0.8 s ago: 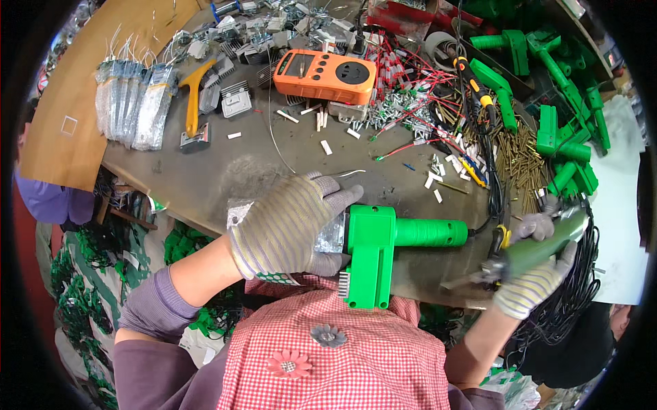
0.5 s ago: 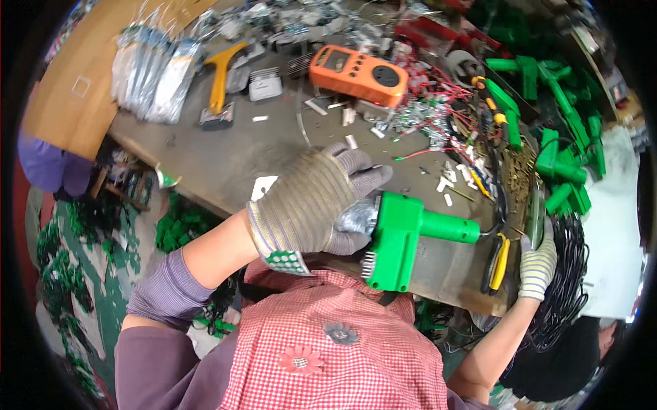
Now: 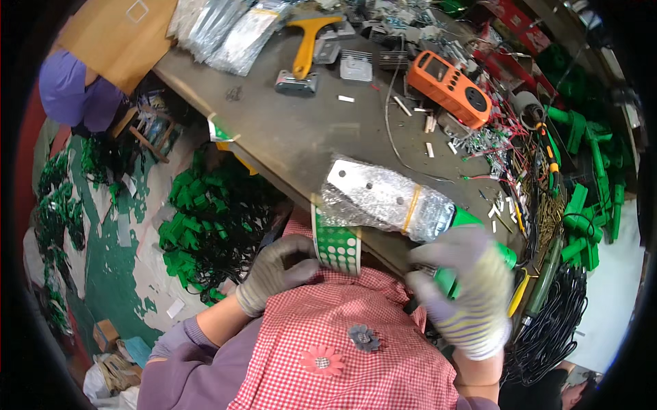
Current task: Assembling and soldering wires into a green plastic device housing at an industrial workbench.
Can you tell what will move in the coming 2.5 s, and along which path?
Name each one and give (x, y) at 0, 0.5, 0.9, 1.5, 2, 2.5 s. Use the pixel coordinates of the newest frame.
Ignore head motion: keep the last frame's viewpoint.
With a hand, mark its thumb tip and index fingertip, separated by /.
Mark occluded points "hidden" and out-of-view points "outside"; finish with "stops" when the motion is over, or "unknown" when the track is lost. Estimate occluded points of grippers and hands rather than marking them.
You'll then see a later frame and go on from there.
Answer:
green plastic device with bubble-wrapped plate: (459, 220) (459, 220) (459, 220) (461, 232) (452, 230) (450, 237)
sheet of round green stickers: (337, 244) (334, 232) (345, 250) (361, 258) stops
left hand: (315, 263)/(315, 251) (331, 265)/(330, 250) (327, 263)/(325, 253) (390, 233)/(433, 189) (380, 229)/(423, 184) (365, 230)/(421, 181)
right hand: (426, 272)/(433, 257) (338, 268)/(340, 250) (374, 260)/(379, 249) (456, 273)/(467, 273) (525, 309)/(520, 301) (547, 217)/(563, 204)

